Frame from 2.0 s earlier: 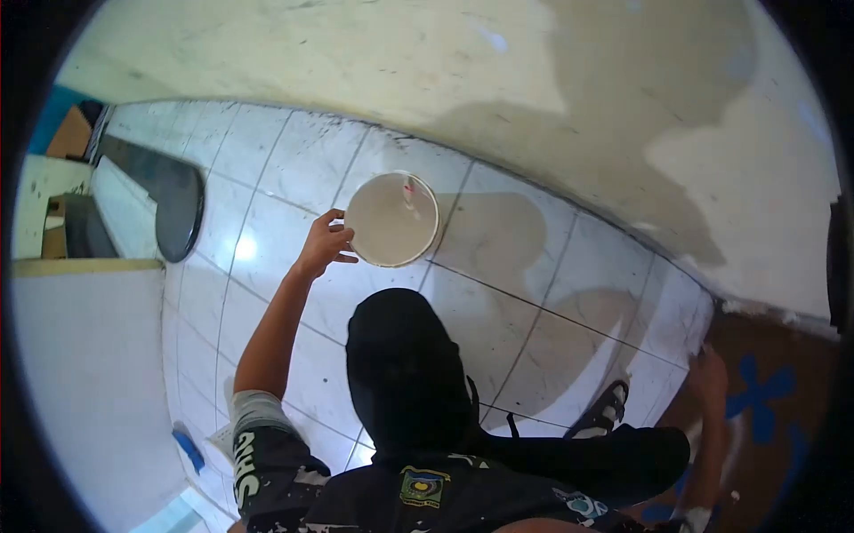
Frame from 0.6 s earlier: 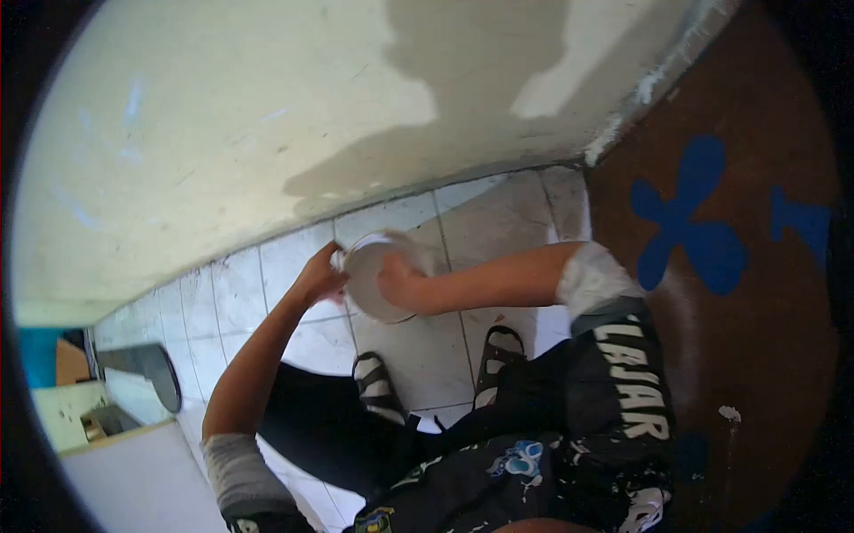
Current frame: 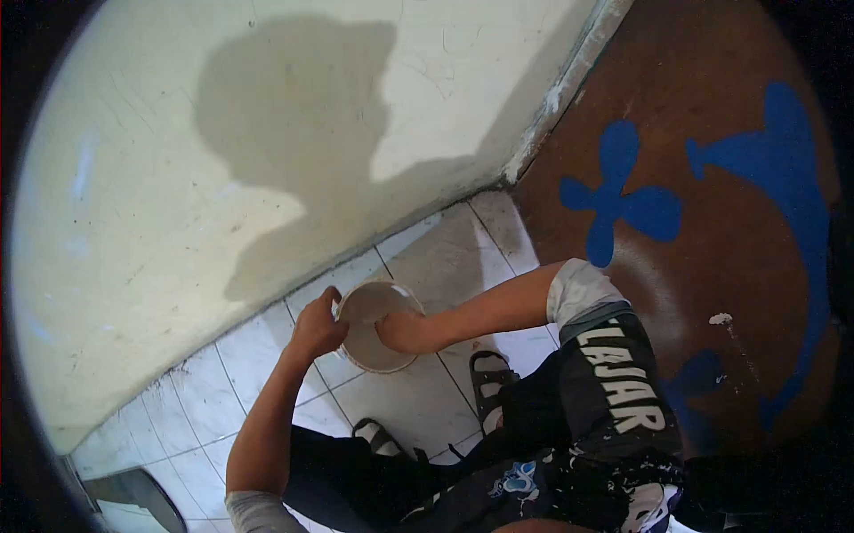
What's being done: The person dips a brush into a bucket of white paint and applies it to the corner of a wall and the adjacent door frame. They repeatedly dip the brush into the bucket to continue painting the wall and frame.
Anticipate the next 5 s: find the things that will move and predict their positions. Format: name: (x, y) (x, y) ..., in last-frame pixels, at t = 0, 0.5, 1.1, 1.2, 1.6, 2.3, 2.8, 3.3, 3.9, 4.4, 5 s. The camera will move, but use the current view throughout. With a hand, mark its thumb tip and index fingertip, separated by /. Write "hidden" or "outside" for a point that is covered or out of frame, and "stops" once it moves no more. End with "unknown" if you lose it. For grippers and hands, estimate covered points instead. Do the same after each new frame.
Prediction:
white paint bucket: (380, 326) (371, 328) (367, 327) (368, 326) (364, 329) (354, 329) stops
paintbrush: (379, 324) (368, 333) hidden hidden hidden (355, 303) stops
left hand: (340, 322)/(337, 303) (332, 322)/(331, 300) (327, 321)/(327, 300) (327, 324)/(327, 303) (323, 325)/(321, 302) (316, 320)/(309, 307) (314, 318)/(308, 305) (320, 318)/(311, 299) (320, 320)/(310, 302) (321, 322)/(309, 306) (330, 328)/(307, 311)
right hand: (393, 336)/(388, 326) (399, 343)/(389, 336) (395, 346)/(387, 341) (397, 348)/(389, 342) (391, 344)/(387, 338) (509, 49)/(541, 48) (541, 22)/(582, 9) (501, 146)/(509, 153) (505, 157)/(499, 171) (382, 258)/(386, 267) (427, 213)/(438, 206)

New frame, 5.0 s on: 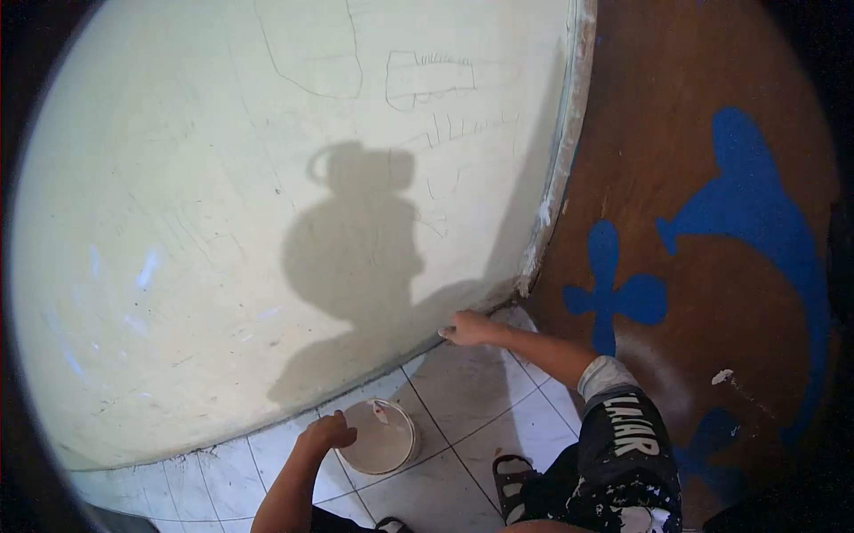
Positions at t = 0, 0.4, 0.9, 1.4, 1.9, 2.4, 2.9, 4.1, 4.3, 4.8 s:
white paint bucket: (376, 437) (376, 437) (376, 437) (376, 437) (376, 437) (376, 437) (376, 437) (396, 427) (396, 423) (405, 424)
paintbrush: (380, 413) (380, 413) (380, 413) (380, 413) (380, 413) (380, 413) (380, 413) (384, 411) (385, 437) (395, 413)
left hand: (355, 432)/(335, 418) (417, 405)/(413, 369) (318, 390)/(308, 394) (350, 400)/(341, 400) (361, 397)/(353, 396) (358, 413)/(351, 414) (332, 429)/(328, 430) (358, 430)/(352, 428) (359, 432)/(354, 429) (373, 424)/(368, 421)
right hand: (440, 336)/(450, 329) (393, 392)/(382, 380) (453, 235)/(458, 224) unknown

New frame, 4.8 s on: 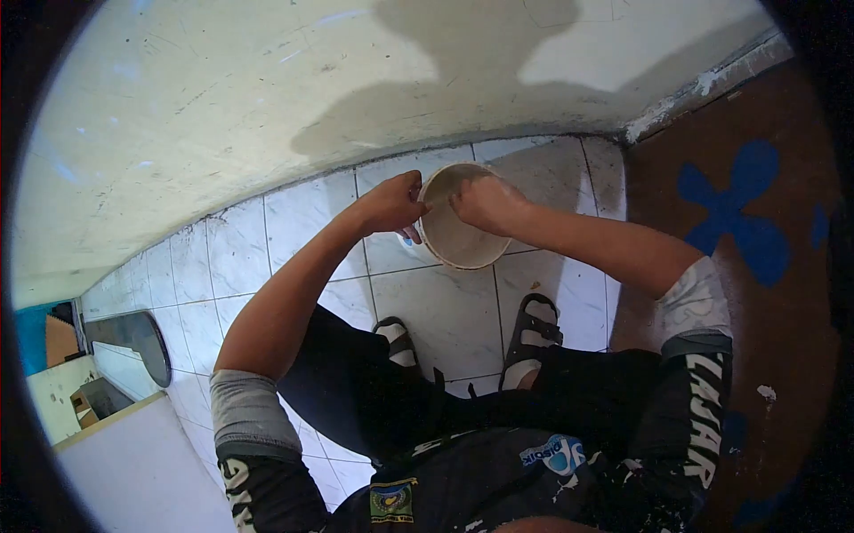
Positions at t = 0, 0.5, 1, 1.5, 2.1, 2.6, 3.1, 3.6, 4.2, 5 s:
white paint bucket: (463, 216) (461, 222) (490, 216) (487, 204) (484, 205) (486, 205) stops
paintbrush: (455, 199) (461, 228) (486, 199) (518, 200) (515, 191) (516, 191) (506, 191) (513, 195) stops
left hand: (430, 205)/(423, 199) (424, 206)/(416, 193) (455, 204)/(449, 194) (450, 196)/(438, 193) (447, 197)/(435, 194) (449, 199)/(437, 196) (448, 199)/(434, 197) (449, 200)/(435, 198) stops
right hand: (475, 210)/(472, 206) (473, 235)/(475, 231) (514, 215)/(504, 207) (561, 204)/(551, 191) (566, 206)/(545, 186) (565, 203)/(544, 186) (558, 204)/(544, 190) (555, 204)/(545, 193) stops

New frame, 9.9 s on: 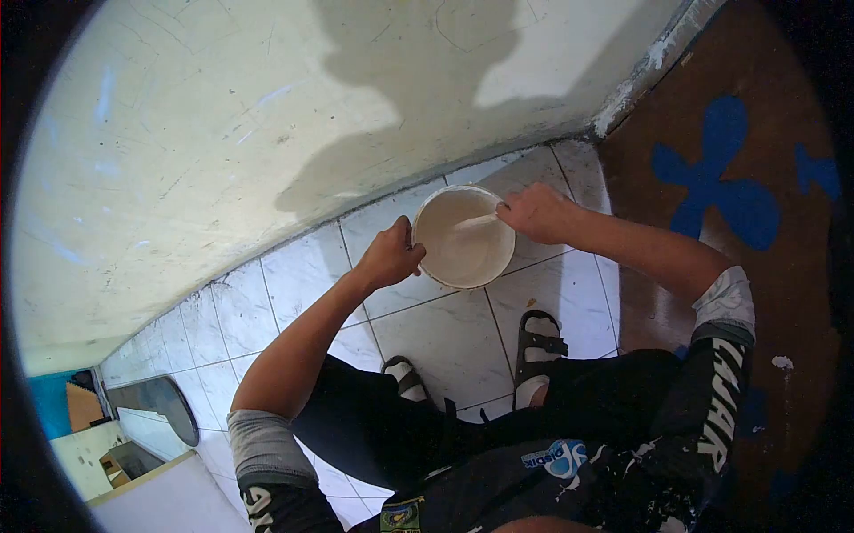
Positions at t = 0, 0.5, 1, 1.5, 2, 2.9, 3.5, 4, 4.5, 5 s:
white paint bucket: (463, 237) (462, 237) (458, 236) (451, 235) stops
paintbrush: (486, 219) (479, 221) (480, 217) (477, 208) (472, 214) (451, 236) (425, 247) (427, 245) (442, 244) (431, 219)
left hand: (420, 247)/(409, 243) (419, 246)/(407, 243) (413, 243)/(403, 241) (405, 245)/(395, 242) (399, 248)/(390, 243) (405, 250)/(395, 245) (410, 252)/(402, 248) stops
right hand: (518, 219)/(510, 211) (519, 221)/(509, 212) (524, 218)/(518, 210) (512, 197)/(522, 201) (502, 205)/(516, 202) (471, 237)/(483, 232) (448, 256)/(448, 251) (435, 247)/(449, 244) (459, 245)/(473, 250) (455, 228)/(448, 217)

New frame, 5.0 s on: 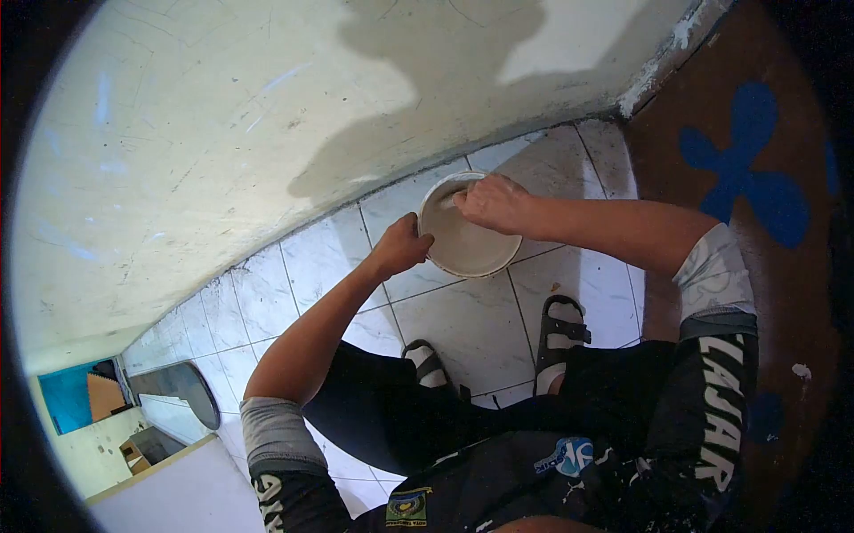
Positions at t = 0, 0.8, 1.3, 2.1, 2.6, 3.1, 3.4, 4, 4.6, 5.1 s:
paintbrush: (452, 201) (455, 197) (492, 197) (662, 109) (685, 27) hidden hidden (646, 86) hidden outside
right hand: (477, 210)/(470, 199) (477, 219)/(473, 207) (537, 192)/(537, 196) (686, 140)/(680, 149) (713, 41)/(713, 57) unknown

